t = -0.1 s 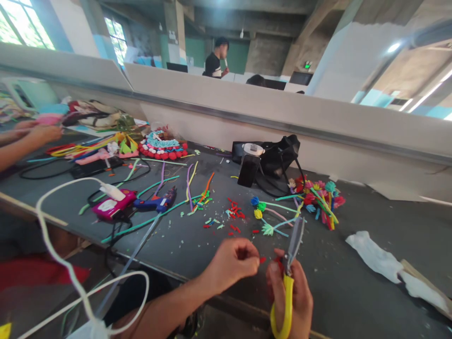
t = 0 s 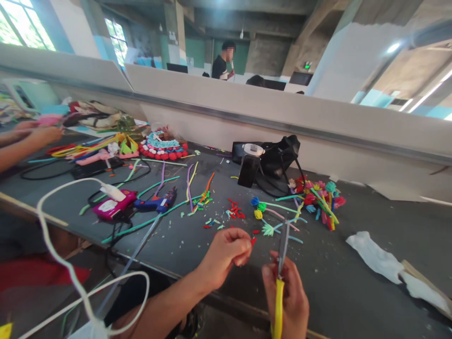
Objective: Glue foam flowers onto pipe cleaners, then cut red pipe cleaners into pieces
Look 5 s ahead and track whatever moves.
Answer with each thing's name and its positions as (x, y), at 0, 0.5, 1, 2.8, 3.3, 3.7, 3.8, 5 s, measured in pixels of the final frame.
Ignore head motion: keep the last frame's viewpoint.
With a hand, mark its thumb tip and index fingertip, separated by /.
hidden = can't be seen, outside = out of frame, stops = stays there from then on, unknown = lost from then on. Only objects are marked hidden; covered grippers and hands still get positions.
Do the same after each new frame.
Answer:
yellow and red handled scissors: (280, 275) (252, 275) (252, 276) (287, 276) (280, 273) (275, 271) (273, 270) (255, 266)
short red pipe cleaner piece: (252, 242) (244, 229) (243, 228) (205, 227) (237, 231) hidden hidden hidden
left hand: (253, 248)/(250, 251) (246, 234)/(244, 240) (245, 233)/(243, 240) (199, 229)/(202, 230) (232, 227)/(235, 228) (234, 226)/(235, 230) (237, 221)/(237, 225) (247, 221)/(244, 228)
right hand: (266, 268)/(272, 256) (246, 273)/(253, 261) (248, 274)/(252, 260) (270, 271)/(273, 259) unknown

